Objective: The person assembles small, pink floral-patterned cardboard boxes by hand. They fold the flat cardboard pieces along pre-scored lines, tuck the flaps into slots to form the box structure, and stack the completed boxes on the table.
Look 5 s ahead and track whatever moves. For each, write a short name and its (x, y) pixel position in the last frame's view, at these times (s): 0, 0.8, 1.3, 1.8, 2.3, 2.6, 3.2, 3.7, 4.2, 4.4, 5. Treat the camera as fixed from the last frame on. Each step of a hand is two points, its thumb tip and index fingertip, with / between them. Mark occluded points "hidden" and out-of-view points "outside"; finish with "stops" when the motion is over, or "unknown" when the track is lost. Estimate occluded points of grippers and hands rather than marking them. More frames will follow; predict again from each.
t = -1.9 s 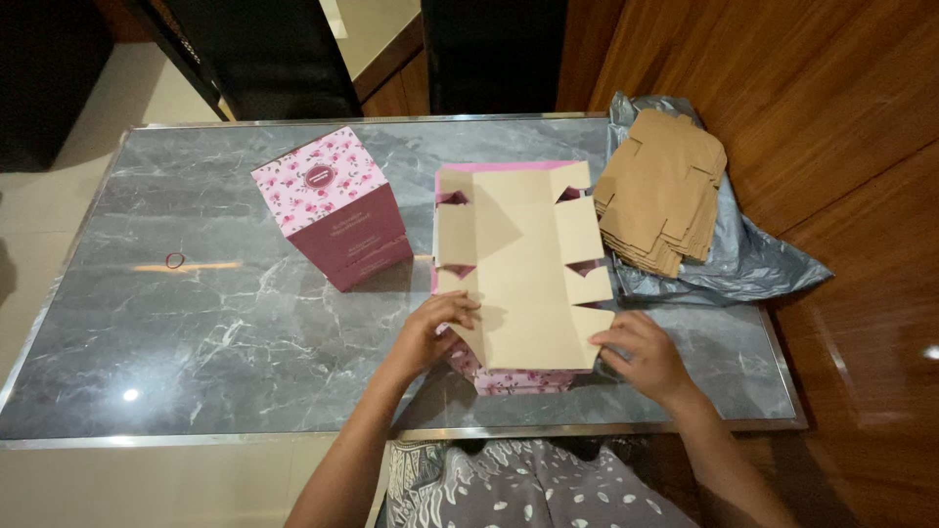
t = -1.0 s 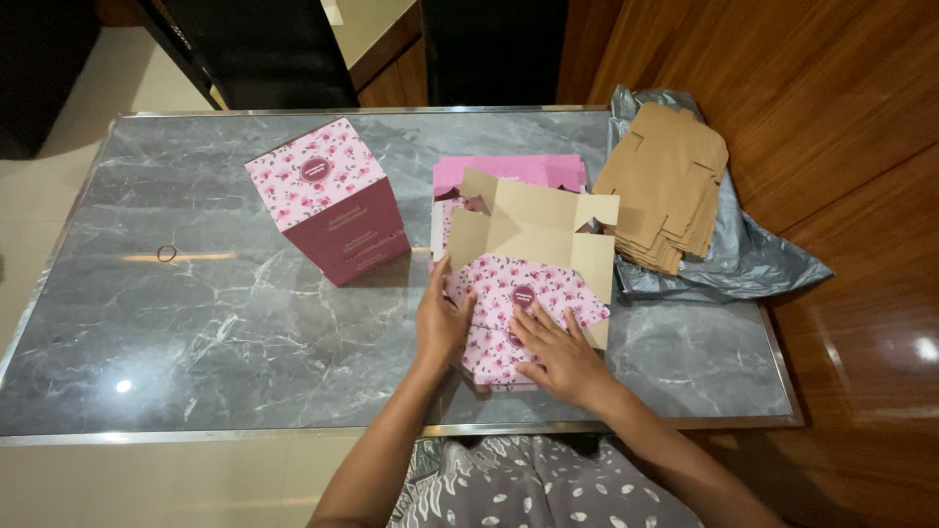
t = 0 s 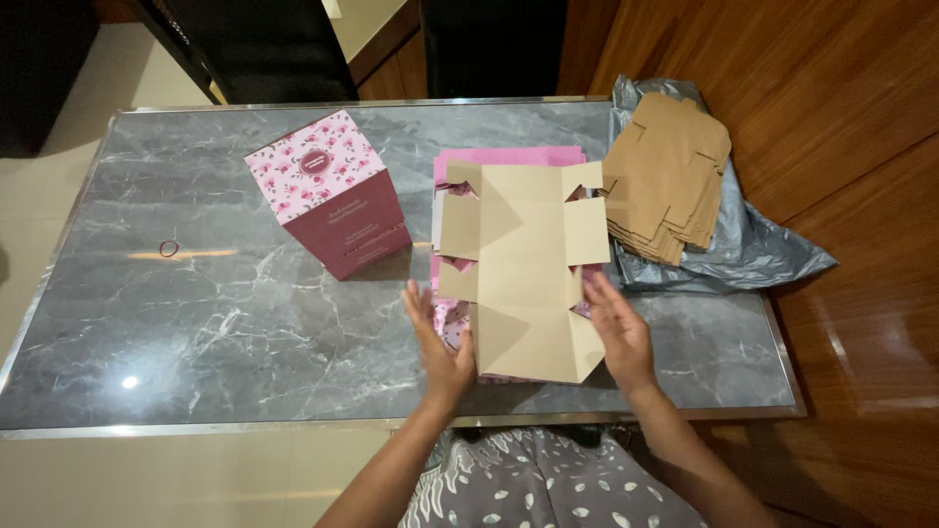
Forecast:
pink floral cardboard box: (524, 274) (529, 279) (537, 283) (533, 288) (529, 290) (528, 290) (524, 291) (529, 306) (523, 281) (525, 278) (537, 263)
left hand: (462, 332)/(405, 296) (529, 366)/(513, 295) (439, 288)/(419, 242) (498, 251)/(494, 218) (498, 255)/(439, 196) (502, 251)/(476, 181) (480, 219)/(447, 167) (459, 249)/(462, 193) (429, 272)/(404, 232) (427, 286)/(411, 250) (429, 286)/(429, 277)
right hand: (596, 310)/(601, 276) (615, 276)/(620, 265) (603, 247)/(594, 226) (556, 253)/(546, 242) (552, 243)/(565, 219) (551, 240)/(549, 218) (559, 188)/(562, 148) (577, 225)/(568, 201) (622, 314)/(637, 267) (606, 338)/(614, 312) (514, 315)/(512, 308)

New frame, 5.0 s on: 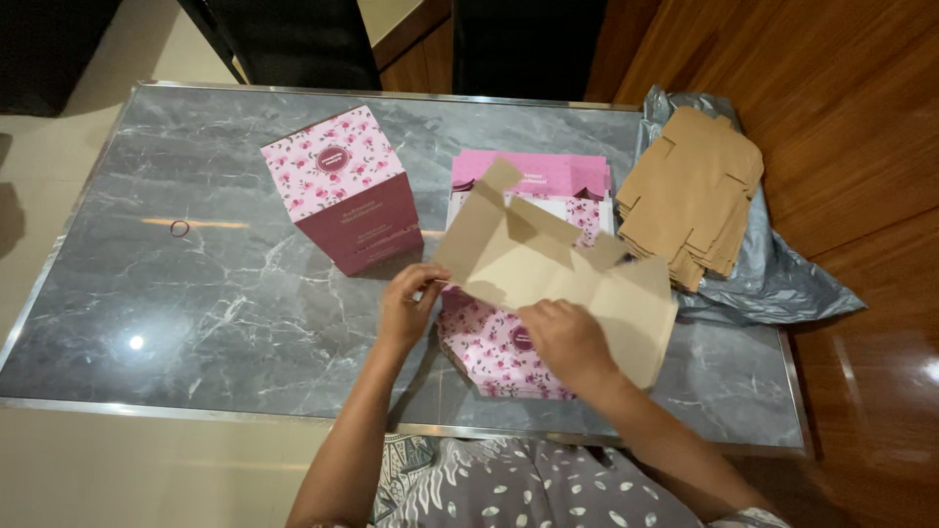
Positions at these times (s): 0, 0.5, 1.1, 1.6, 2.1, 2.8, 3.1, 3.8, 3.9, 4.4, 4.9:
pink floral cardboard box: (555, 271) (553, 245) (588, 220) (547, 226) (544, 220) (535, 240) stops
left hand: (443, 283)/(443, 274) (512, 328)/(519, 316) (541, 298)/(560, 292) (551, 273)/(559, 268) (558, 279)/(576, 280) (517, 285)/(543, 263) (484, 298)/(517, 265) (539, 288)/(534, 282) (543, 289)/(539, 283) (543, 289)/(545, 283) (536, 295)/(548, 285)
right hand: (527, 322)/(525, 315) (557, 290)/(554, 283) (539, 332)/(578, 297) (566, 349)/(573, 327) (576, 338)/(584, 309) (624, 290)/(633, 264) (596, 333)/(608, 303) (556, 341)/(566, 338) (570, 333)/(579, 329) (589, 323)/(600, 325) (580, 319)/(589, 308)

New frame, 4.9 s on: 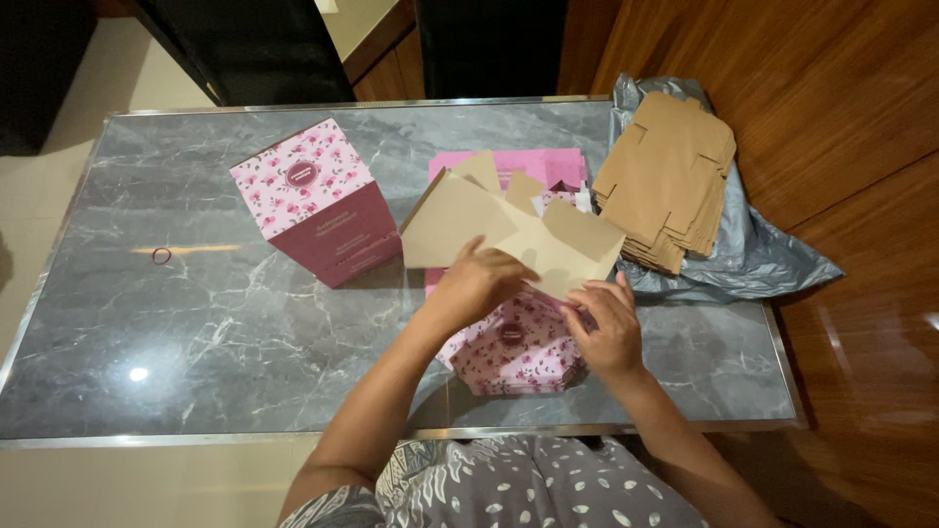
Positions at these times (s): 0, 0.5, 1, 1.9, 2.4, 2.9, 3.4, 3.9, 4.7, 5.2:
pink floral cardboard box: (514, 238) (522, 243) (522, 259) (525, 293) (524, 293) (534, 281) (533, 287) (523, 257) (538, 248) (527, 243)
left hand: (519, 290)/(531, 279) (463, 294)/(472, 274) (552, 317)/(564, 303) (506, 266)/(525, 272) (510, 273)/(543, 274) (526, 338)/(551, 303) (477, 315)/(477, 310) (510, 314)/(505, 298) (514, 304)/(518, 283) (512, 307)/(517, 290)
right hand: (565, 310)/(572, 297) (584, 299)/(584, 292) (578, 281)/(575, 275) (563, 328)/(567, 304) (556, 321)/(558, 298) (601, 278)/(603, 250) (573, 249)/(567, 248) (550, 335)/(537, 327) (558, 280)/(572, 270) (556, 297)/(552, 294)

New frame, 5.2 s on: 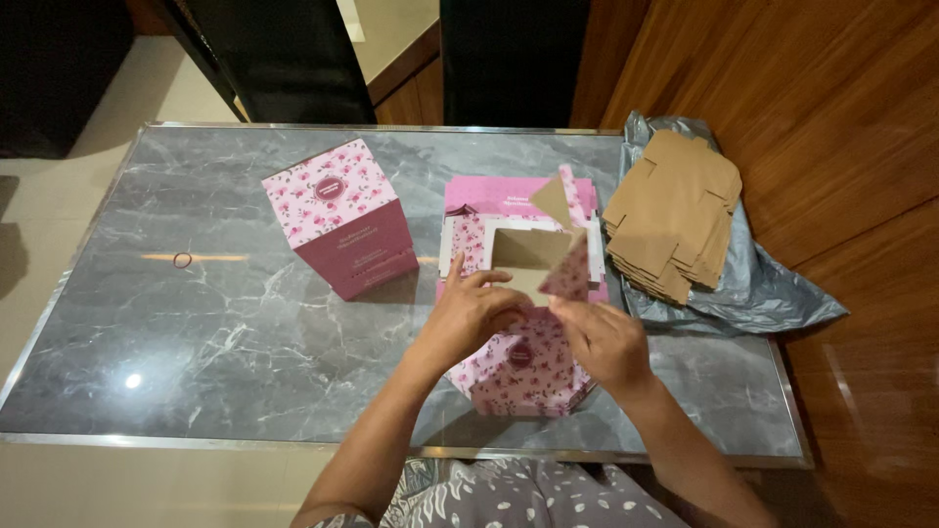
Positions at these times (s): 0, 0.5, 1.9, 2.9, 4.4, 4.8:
pink floral cardboard box: (537, 261) (534, 301) (523, 315) (523, 317) (509, 287) (512, 289)
left hand: (520, 323)/(525, 307) (462, 311)/(471, 306) (477, 309)/(470, 274) (476, 311)/(454, 279) (470, 322)/(449, 249) (474, 304)/(455, 250)
right hand: (564, 315)/(560, 311) (594, 326)/(608, 261) (556, 318)/(574, 279) (560, 321)/(575, 284) (546, 323)/(557, 279) (554, 319)/(556, 286)

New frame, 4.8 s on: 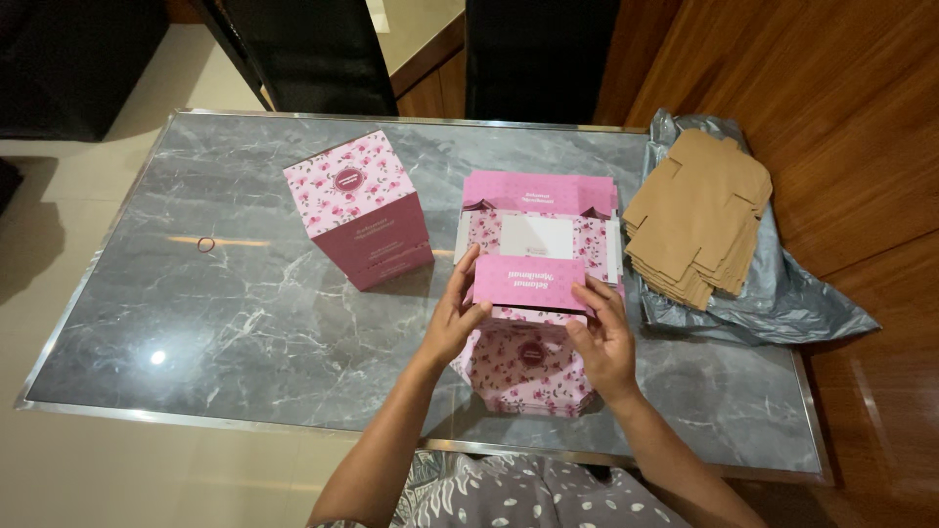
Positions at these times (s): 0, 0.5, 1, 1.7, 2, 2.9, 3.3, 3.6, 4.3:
pink floral cardboard box: (530, 290) (534, 299) (521, 305) (419, 205) (327, 154) (338, 162) stops
pink floral cardboard box blank: (536, 246) (536, 246) (536, 246) (536, 246) (536, 246) (536, 246) (536, 246) (529, 302) (570, 277)
left hand: (491, 304)/(474, 249) (498, 308)/(479, 254) (473, 273)/(467, 246) (374, 301)/(330, 217) (274, 211)/(238, 161) (284, 242)/(219, 209) (412, 332)/(404, 302) (474, 328)/(463, 298) (426, 323)/(429, 299)
right hand: (571, 323)/(575, 290) (573, 319)/(587, 272) (560, 315)/(576, 266) (510, 223)/(489, 197) (411, 142)/(390, 133) (434, 169)/(420, 142) (496, 335)/(493, 286) (523, 419)/(508, 360) (635, 324)/(623, 331)

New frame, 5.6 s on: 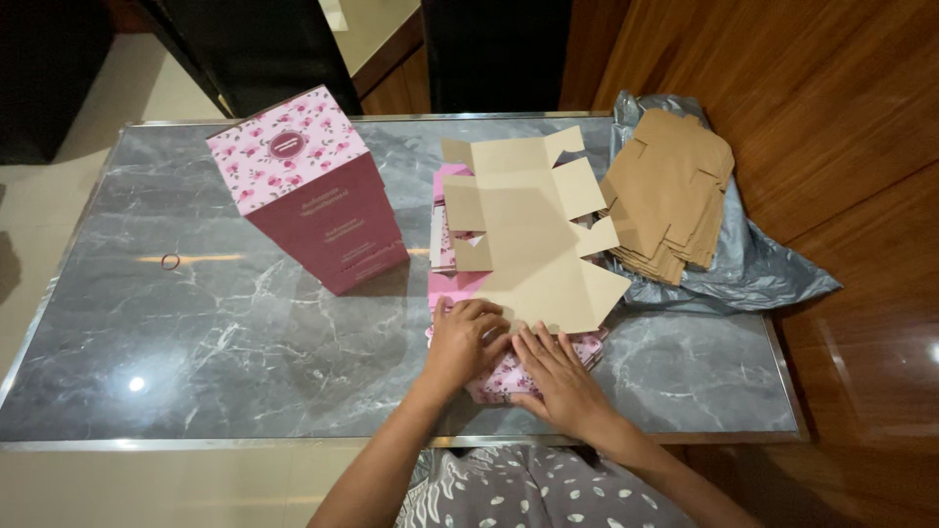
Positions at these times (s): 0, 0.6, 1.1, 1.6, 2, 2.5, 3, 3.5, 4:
pink floral cardboard box blank: (525, 242) (530, 235) (519, 223) (525, 238) (523, 245) (523, 256) (525, 276) (520, 270) (515, 280)
left hand: (508, 340)/(504, 326) (508, 339)/(499, 306) (465, 315)/(445, 282) (498, 352)/(500, 330) (497, 333)/(494, 320) (509, 368)/(501, 324) (470, 322)/(417, 287) (522, 336)/(511, 286) (492, 329)/(455, 288)
right hand: (513, 400)/(518, 338) (597, 333)/(634, 291) (546, 343)/(584, 291) (535, 356)/(550, 305) (553, 328)/(549, 306) (531, 357)/(529, 312) (612, 308)/(649, 284) (516, 328)/(521, 289) (574, 300)/(564, 274)

